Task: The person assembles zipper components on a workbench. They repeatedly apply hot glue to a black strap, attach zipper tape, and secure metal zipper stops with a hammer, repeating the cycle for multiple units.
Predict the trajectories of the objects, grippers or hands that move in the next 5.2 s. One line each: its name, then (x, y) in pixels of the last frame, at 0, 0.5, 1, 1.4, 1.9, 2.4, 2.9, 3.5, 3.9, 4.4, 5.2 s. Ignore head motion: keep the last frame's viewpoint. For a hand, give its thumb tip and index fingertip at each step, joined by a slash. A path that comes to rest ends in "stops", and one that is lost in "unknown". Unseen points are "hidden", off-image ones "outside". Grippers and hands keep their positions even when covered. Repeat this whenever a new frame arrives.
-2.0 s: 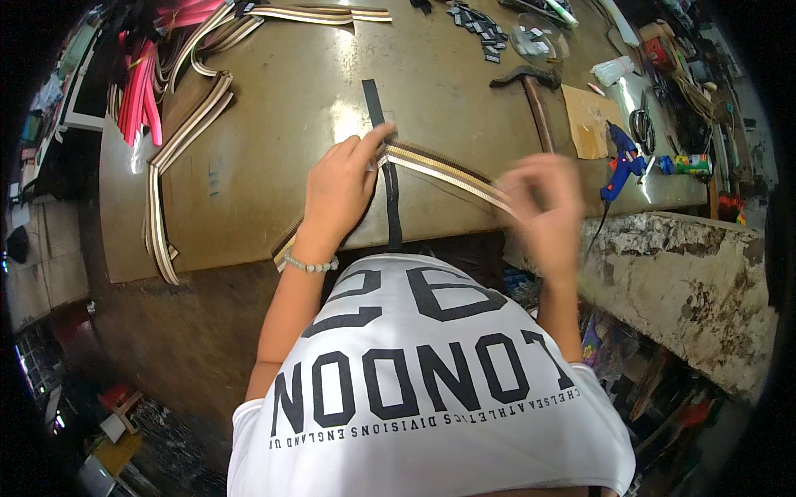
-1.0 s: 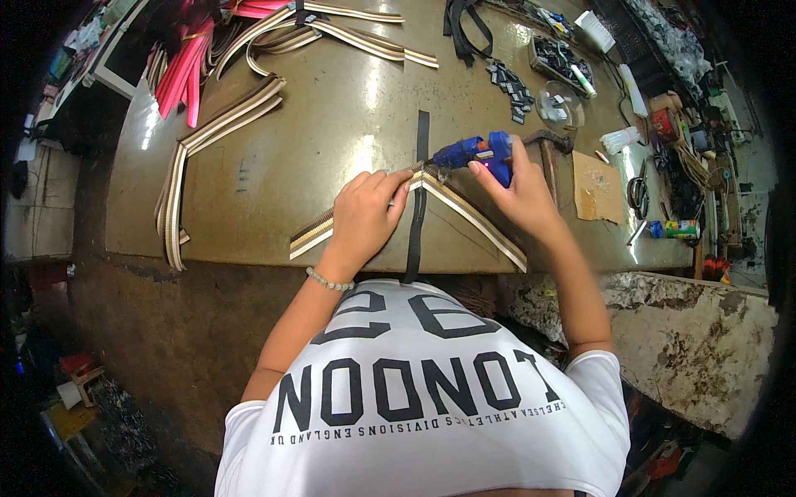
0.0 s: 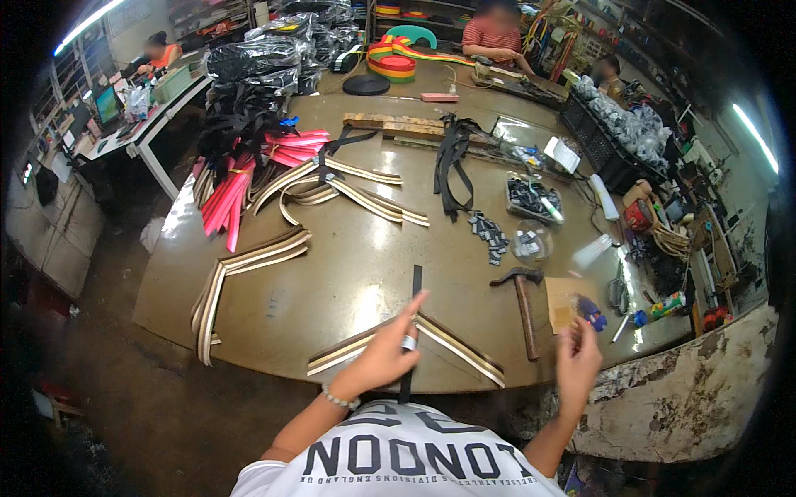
black and white fabric label: (409, 343) (417, 370) (419, 386) (439, 353) (444, 300) (435, 298) (439, 318) (443, 322) (438, 326) (417, 320) (413, 318)
left hand: (413, 350)/(422, 293) (422, 383)/(441, 319) (419, 396)/(451, 336) (435, 358)/(436, 340) (426, 303)/(428, 293) (429, 309)/(429, 293) (426, 321)/(430, 309) (433, 325)/(434, 321) (429, 329)/(428, 327) (414, 322)/(406, 324) (406, 316)/(396, 310)
right hand: (558, 339)/(566, 332) (416, 374)/(420, 356) (415, 399)/(412, 379) (447, 350)/(444, 342) (461, 302)/(457, 293) (444, 317)/(442, 300) (446, 325)/(443, 312) (454, 325)/(449, 311) (445, 328)/(439, 320) (423, 323)/(429, 326) (418, 321)/(429, 328)

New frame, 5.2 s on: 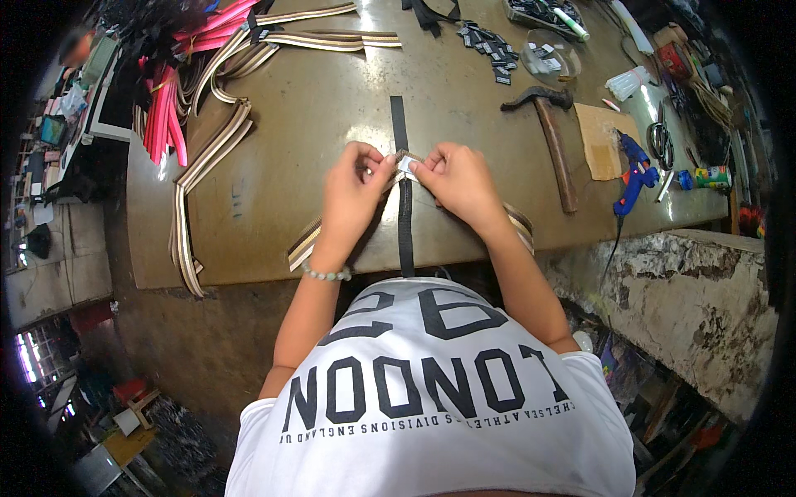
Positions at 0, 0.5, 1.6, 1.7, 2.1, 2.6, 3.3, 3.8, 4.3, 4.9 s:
claw hammer with wooden handle: (552, 140) (552, 140) (548, 132) (557, 140) (430, 192) (548, 145) (551, 156) (548, 152) (547, 152) (543, 158)
striped V-shaped strap with black loop: (403, 163) (404, 163) (395, 187) (395, 187) (392, 186) (397, 186) (408, 167) (250, 32) stops
black webbing strap: hidden hidden hidden hidden hidden hidden hidden hidden (430, 0) (389, 172)
left hand: (395, 165)/(380, 160) (395, 174)/(389, 165) (387, 190)/(389, 168) (381, 187)/(386, 165) (341, 177)/(332, 141) (402, 188)/(380, 176) (363, 169)/(359, 161) (336, 7)/(323, 3) (424, 2)/outside (370, 230)/(366, 210)
right hand: (412, 168)/(429, 175) (413, 171)/(429, 174) (539, 134)/(567, 119) (557, 144)/(575, 147) (439, 221)/(465, 219) (543, 168)/(552, 177) (552, 176)/(574, 179) (550, 174)/(570, 182) (549, 171)/(569, 177) (410, 113)/(402, 115)

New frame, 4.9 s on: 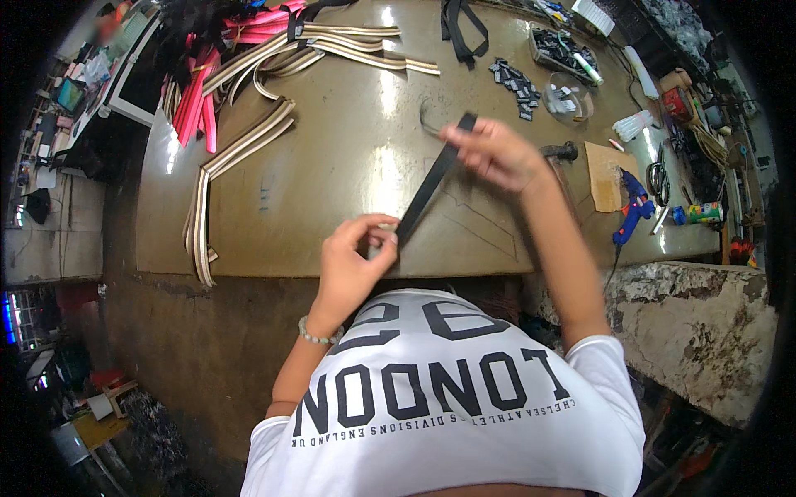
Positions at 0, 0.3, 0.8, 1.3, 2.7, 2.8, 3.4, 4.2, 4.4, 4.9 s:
blue hot glue gun: (636, 204) (636, 204) (636, 204) (608, 158) (614, 174) (613, 185) stops
black webbing strap: (432, 183) (412, 162) (402, 167) stops
striped V-shaped strap: (205, 170) (205, 170) (205, 170) (205, 170) (200, 176) (205, 170) (405, 125) (402, 174) stops
left hand: (397, 238)/(396, 219) (412, 263)/(412, 248) (401, 280)/(402, 260) (404, 280)/(405, 266) (205, 169)/(195, 167) (207, 170)/(196, 172) (340, 141)/(342, 118) (398, 176)/(386, 168) (394, 180)/(389, 167) (395, 187)/(404, 171)
right hand: (447, 135)/(438, 137) (407, 81)/(416, 74) (556, 165)/(575, 163) (599, 175)/(610, 168) (618, 184)/(632, 186) (619, 208)/(631, 211) (434, 140)/(442, 83) (415, 173)/(419, 163) (414, 180)/(413, 169) (614, 199)/(633, 211)

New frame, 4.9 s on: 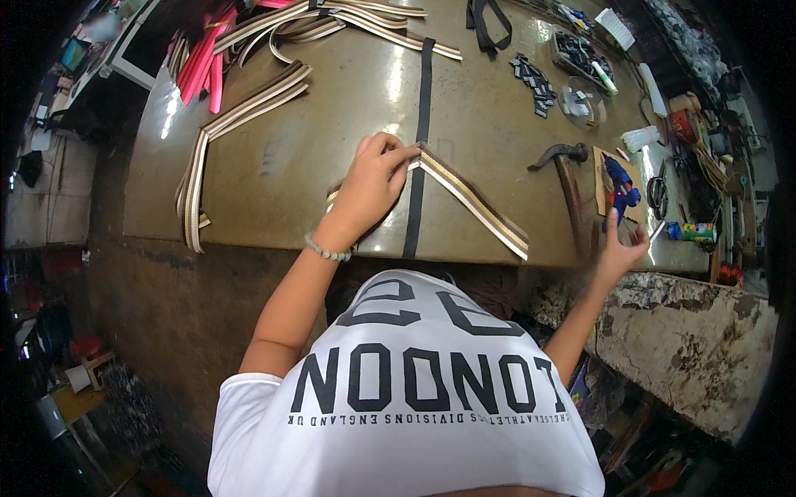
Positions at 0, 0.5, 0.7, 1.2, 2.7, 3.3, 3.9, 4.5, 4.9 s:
blue hot glue gun: (622, 190) (502, 134) (479, 137) (472, 165) (631, 207) stops
black webbing strap: (423, 137) (423, 137) (423, 137) (423, 137) (423, 137) (444, 154) (443, 154) (445, 161) (439, 158)
striped V-shaped strap: (419, 154) (421, 157) (423, 158) (421, 157) (442, 177) stops
small folded black tag: hidden hidden hidden hidden (466, 186) (440, 182) stops
left hand: (405, 166)/(415, 151) (407, 164)/(404, 150) (412, 163)/(408, 148) (409, 163)/(406, 150) (394, 227)/(409, 200) (411, 266)/(438, 213) (423, 192)/(426, 180) (434, 187)/(423, 165) (435, 186)/(434, 165)
right hand: (616, 205)/(633, 220) (507, 147)/(522, 126) (475, 145)/(493, 125) (467, 173)/(487, 148) (473, 184)/(473, 173) (447, 182)/(450, 177) (446, 182)/(450, 175) (447, 156)/(437, 147) (437, 147)/(440, 144)

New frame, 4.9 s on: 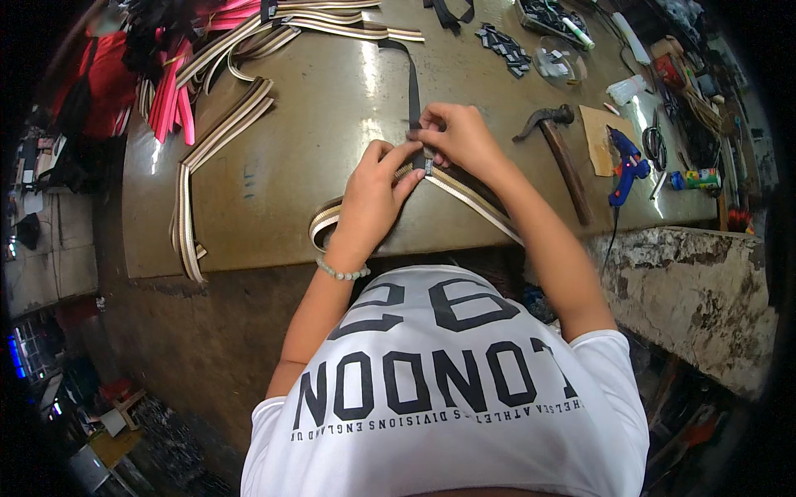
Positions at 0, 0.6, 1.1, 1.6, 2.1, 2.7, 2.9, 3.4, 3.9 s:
claw hammer with wooden handle: (562, 154) (562, 154) (562, 154) (537, 158) (456, 176) (558, 138) stops
black webbing strap: (417, 147) (417, 137) (417, 137) (416, 145) (414, 127) (392, 127) (405, 141) (414, 94) (393, 115)
striped V-shaped strap: (419, 165) (420, 166) (422, 169) (420, 167) (417, 166) (416, 139) (404, 147) (425, 133) (401, 142)
left hand: (420, 175)/(414, 153) (417, 172)/(417, 151) (417, 175)/(418, 148) (384, 168)/(390, 145) (385, 168)/(386, 148) (402, 157)/(379, 124) (392, 158)/(362, 140) (413, 128)/(401, 122) (388, 141)/(380, 135)
right hand: (416, 134)/(419, 130) (457, 193)/(431, 169) (460, 197)/(437, 172) (525, 178)/(534, 182) (465, 196)/(482, 204) (475, 146)/(456, 143) (402, 131)/(399, 129) (421, 121)/(404, 86) (419, 131)/(444, 56)

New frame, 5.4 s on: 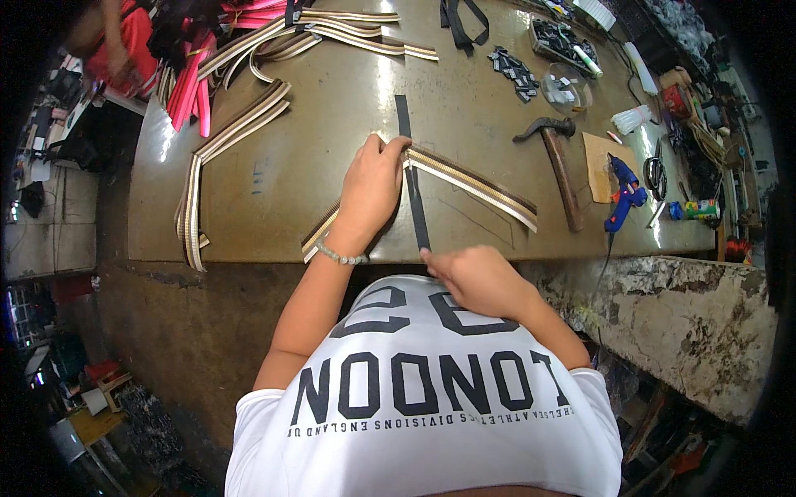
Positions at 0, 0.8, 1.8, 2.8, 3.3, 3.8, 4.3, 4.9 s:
blue hot glue gun: (624, 190) (520, 133) (488, 186) (631, 191) stops
black and white fabric label: hidden hidden hidden hidden (560, 83) (507, 134) (428, 170) (356, 150)
black and white fabric label: hidden hidden hidden hidden hidden (509, 133) (436, 182) (455, 184)
left hand: (399, 159)/(405, 141) (397, 174)/(388, 172) (397, 174)/(387, 174) (382, 177)/(377, 188) (381, 176)/(378, 176) (367, 164)/(369, 165) (428, 184)/(423, 175) (360, 148)/(348, 131)
right hand: (441, 278)/(426, 253) (535, 149)/(550, 132) (504, 194)/(510, 173) (558, 79)/(569, 83) (561, 80)/(565, 80) (531, 125)/(528, 113) (439, 189)/(435, 181) (460, 198)/(443, 193)

